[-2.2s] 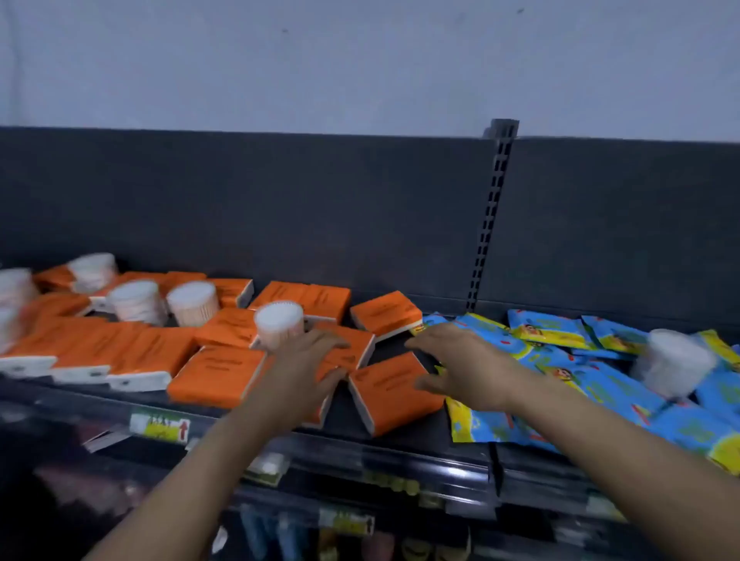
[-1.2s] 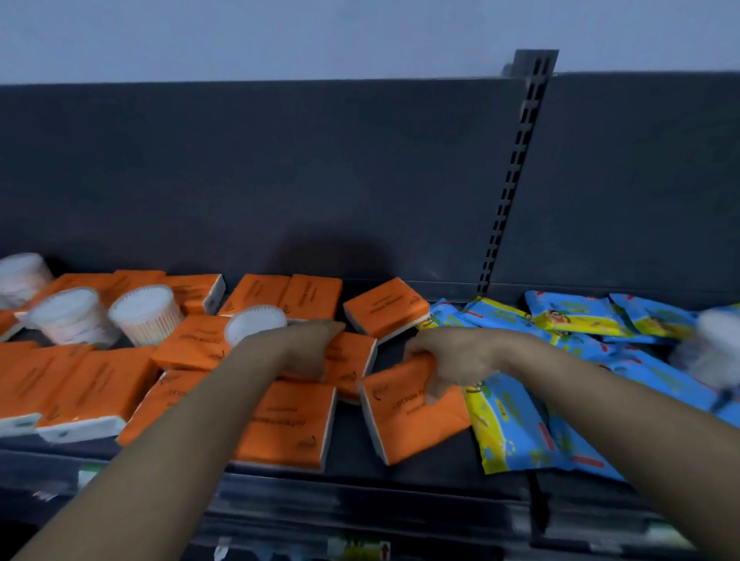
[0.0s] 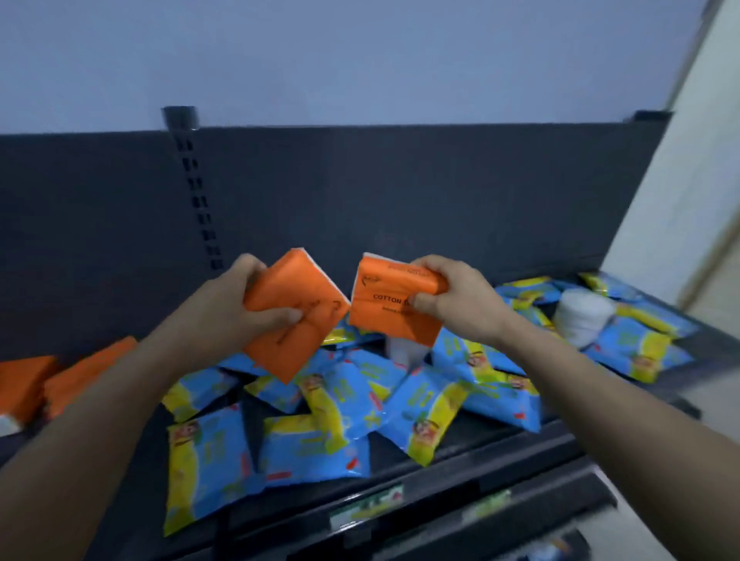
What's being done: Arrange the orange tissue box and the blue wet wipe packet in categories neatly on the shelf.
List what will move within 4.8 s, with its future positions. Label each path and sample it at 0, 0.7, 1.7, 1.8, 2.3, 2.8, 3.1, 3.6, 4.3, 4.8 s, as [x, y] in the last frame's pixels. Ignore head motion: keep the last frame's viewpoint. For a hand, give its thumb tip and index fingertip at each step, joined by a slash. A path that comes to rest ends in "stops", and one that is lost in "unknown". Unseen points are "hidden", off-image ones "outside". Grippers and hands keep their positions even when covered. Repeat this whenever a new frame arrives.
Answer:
orange tissue pack: [395, 298] [626, 238] [586, 250] [586, 250] [589, 252] [583, 258] [591, 252] [605, 248] stops
orange tissue pack: [294, 313] [532, 239] [561, 240] [559, 241] [555, 248] [543, 252] [545, 252] [550, 250] [526, 250] [546, 227]
blue wet wipe packet: hidden [593, 298] [593, 298] [593, 298] [593, 298] [593, 298] [593, 298] [589, 304] [543, 295] [558, 262]
blue wet wipe packet: hidden hidden [540, 289] [540, 289] [540, 289] [540, 289] [540, 289] [540, 289] [511, 294] [520, 247]
left hand: [304, 313]/[277, 285] [519, 247]/[524, 219] [534, 251]/[529, 234] [532, 250]/[527, 235] [530, 256]/[522, 242] [514, 261]/[507, 246] [515, 261]/[507, 245] [513, 262]/[505, 246] [480, 269]/[474, 254] [491, 245]/[482, 230]
right hand: [410, 302]/[400, 276] [638, 248]/[629, 229] [580, 254]/[563, 240] [584, 251]/[565, 241] [588, 253]/[569, 242] [570, 261]/[556, 251] [573, 250]/[571, 241] [569, 300]/[579, 288] [527, 295]/[510, 278] [535, 253]/[540, 242]

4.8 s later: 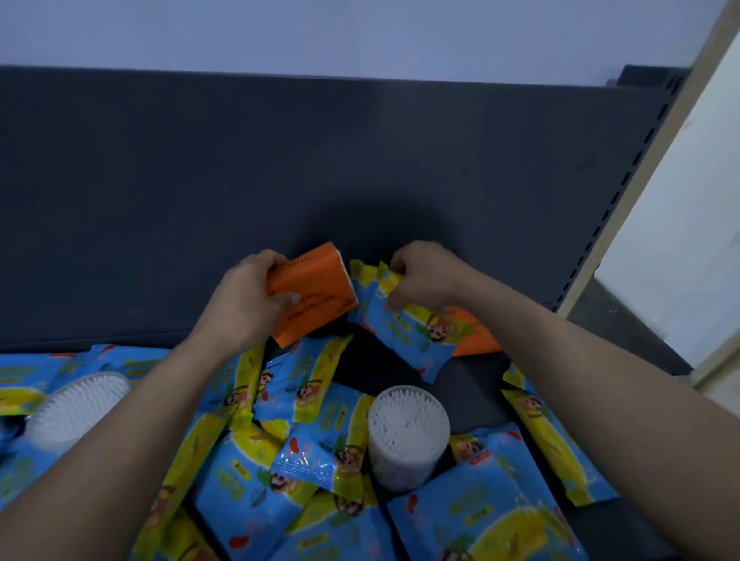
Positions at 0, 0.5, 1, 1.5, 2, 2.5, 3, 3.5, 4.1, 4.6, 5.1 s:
orange tissue pack: [312, 291] [395, 332] [377, 340] stops
blue wet wipe packet: [416, 330] [501, 307] [462, 329] [427, 343] [390, 320] [134, 349] outside outside outside outside outside
blue wet wipe packet: [370, 293] [459, 258] [409, 292] [375, 309] [336, 272] [32, 306] outside outside outside outside outside
blue wet wipe packet: [298, 377] [298, 377] [298, 377] [312, 383] [271, 293] outside outside hidden outside outside outside
left hand: [299, 290]/[293, 262] [391, 322]/[392, 294] [333, 347]/[323, 328] [324, 379]/[297, 344] [259, 292]/[237, 289] outside outside unknown
right hand: [384, 309]/[402, 289] [483, 280]/[502, 261] [436, 312]/[443, 287] [407, 328]/[407, 298] [367, 300]/[382, 276] [104, 337]/[113, 295] outside outside outside outside outside

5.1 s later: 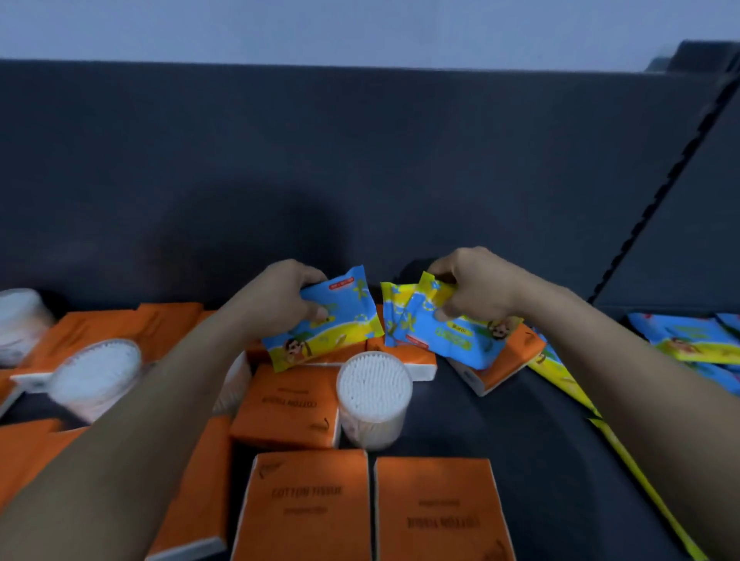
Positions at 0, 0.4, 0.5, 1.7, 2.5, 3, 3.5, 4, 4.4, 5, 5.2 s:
orange tissue pack: [345, 354] [345, 354] [345, 354] [338, 322] [438, 255] outside outside outside outside outside outside
orange tissue pack: [410, 356] [410, 356] [410, 356] [398, 332] [525, 277] outside outside outside outside outside outside
blue wet wipe packet: [460, 327] [476, 375] [486, 385] [482, 418] [482, 418] [482, 418] hidden hidden hidden hidden hidden
blue wet wipe packet: [400, 312] [410, 376] [421, 392] [418, 402] [418, 402] hidden hidden hidden hidden hidden hidden
blue wet wipe packet: [326, 318] [304, 363] [302, 363] [295, 409] stops
left hand: [326, 314]/[332, 301] [310, 352]/[316, 347] [308, 352]/[315, 347] [342, 335]/[324, 333] [444, 253]/[428, 230] outside outside outside outside outside outside
right hand: [435, 318]/[435, 295] [442, 364]/[440, 343] [452, 376]/[440, 354] [390, 337]/[419, 311] [530, 271]/[545, 247] outside outside outside outside outside outside

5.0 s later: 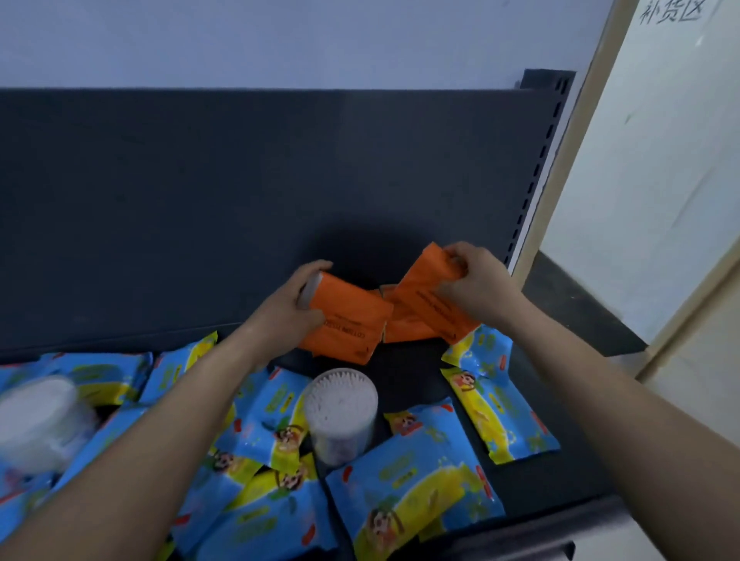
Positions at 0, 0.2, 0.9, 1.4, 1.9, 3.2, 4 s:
orange tissue pack: [343, 318] [346, 328] [342, 331] [353, 335] [342, 339] [342, 339] hidden
orange tissue pack: [435, 294] [424, 288] [421, 315] [425, 330] [418, 333] [418, 333] hidden
blue wet wipe packet: [501, 413] [501, 413] [501, 413] [501, 413] [505, 417] [227, 343] hidden
blue wet wipe packet: [480, 349] [480, 349] [480, 349] [480, 349] [481, 347] [351, 259] outside
left hand: [320, 313]/[336, 261] [319, 333]/[323, 297] [307, 332]/[311, 303] [362, 303]/[363, 281] [494, 400]/[469, 378] [210, 365]/[200, 331] unknown
right hand: [435, 281]/[437, 251] [432, 280]/[432, 247] [435, 303]/[420, 283] [460, 285]/[462, 285] [485, 350]/[502, 341] [364, 256]/[361, 238] outside

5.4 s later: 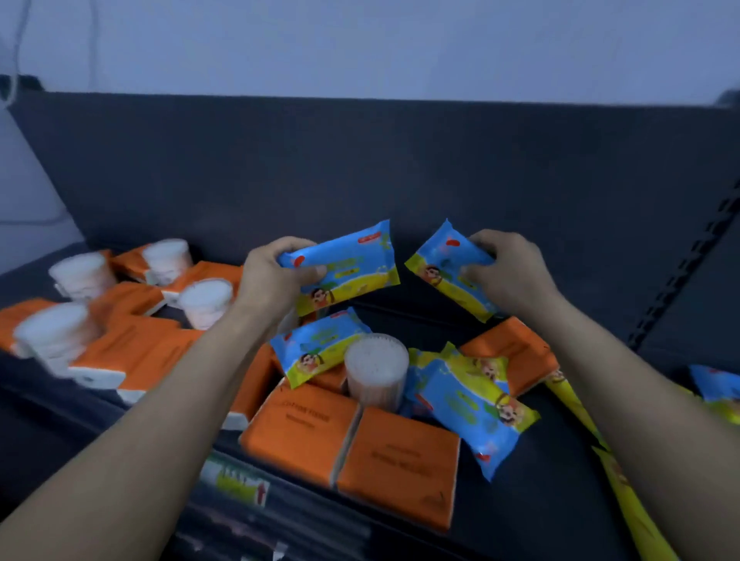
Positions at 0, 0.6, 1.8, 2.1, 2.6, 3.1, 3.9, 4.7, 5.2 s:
blue wet wipe packet: [320, 345] [320, 345] [368, 294] [360, 303] [349, 316] [349, 316] [349, 316] [351, 308] [359, 289]
blue wet wipe packet: [343, 267] [344, 293] [370, 261] [364, 263] [358, 286] [353, 268] [351, 264] [328, 250] [328, 250]
blue wet wipe packet: [456, 270] [432, 292] [446, 300] [433, 308] stops
left hand: [328, 272]/[320, 253] [331, 305]/[329, 296] [357, 289]/[378, 277] [359, 291]/[366, 276] [357, 314]/[371, 295] [365, 273]/[368, 276] [365, 279]/[370, 281] [360, 311]/[364, 293] [362, 286]/[371, 269]
right hand: [464, 269]/[458, 253] [431, 284]/[424, 271] [455, 297]/[446, 282] [448, 294]/[431, 283] [455, 294]/[434, 283] [463, 290]/[447, 283] [461, 289]/[449, 279] [439, 297]/[442, 282] [457, 300]/[450, 277]

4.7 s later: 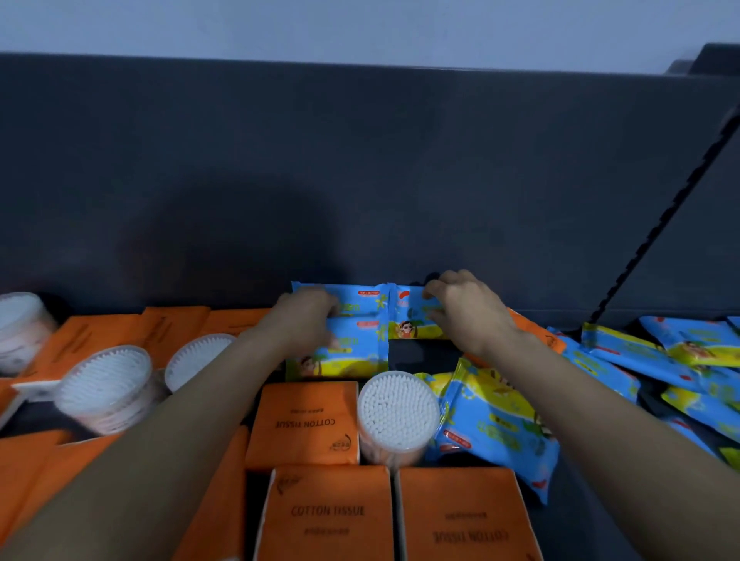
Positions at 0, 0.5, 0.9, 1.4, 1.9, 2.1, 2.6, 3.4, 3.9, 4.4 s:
blue wet wipe packet: [499, 425] [499, 425] [499, 425] [499, 425] [499, 425] [499, 425] [501, 426] [468, 316] [444, 354] [410, 318]
blue wet wipe packet: [436, 391] [436, 391] [436, 391] [436, 391] [436, 391] [436, 391] [442, 405] [404, 336] [411, 313] [414, 281]
blue wet wipe packet: [341, 348] [346, 320] [345, 324] [346, 314] [343, 316] [349, 327] stops
left hand: [336, 339]/[334, 314] [330, 307]/[335, 283] [336, 316]/[339, 291] [324, 312]/[325, 288] [335, 298]/[342, 266] [380, 299]/[384, 287] [437, 377]/[436, 371] [409, 296]/[399, 295] [424, 269]/[424, 274] [396, 326]/[393, 302]
right hand: [429, 304]/[425, 285] [446, 304]/[430, 277] [444, 295]/[425, 286] [443, 291]/[429, 280] [442, 292]/[425, 274] [448, 302]/[439, 293] [491, 411]/[473, 372] [484, 296]/[486, 274] [443, 331]/[425, 296] [449, 331]/[451, 302]

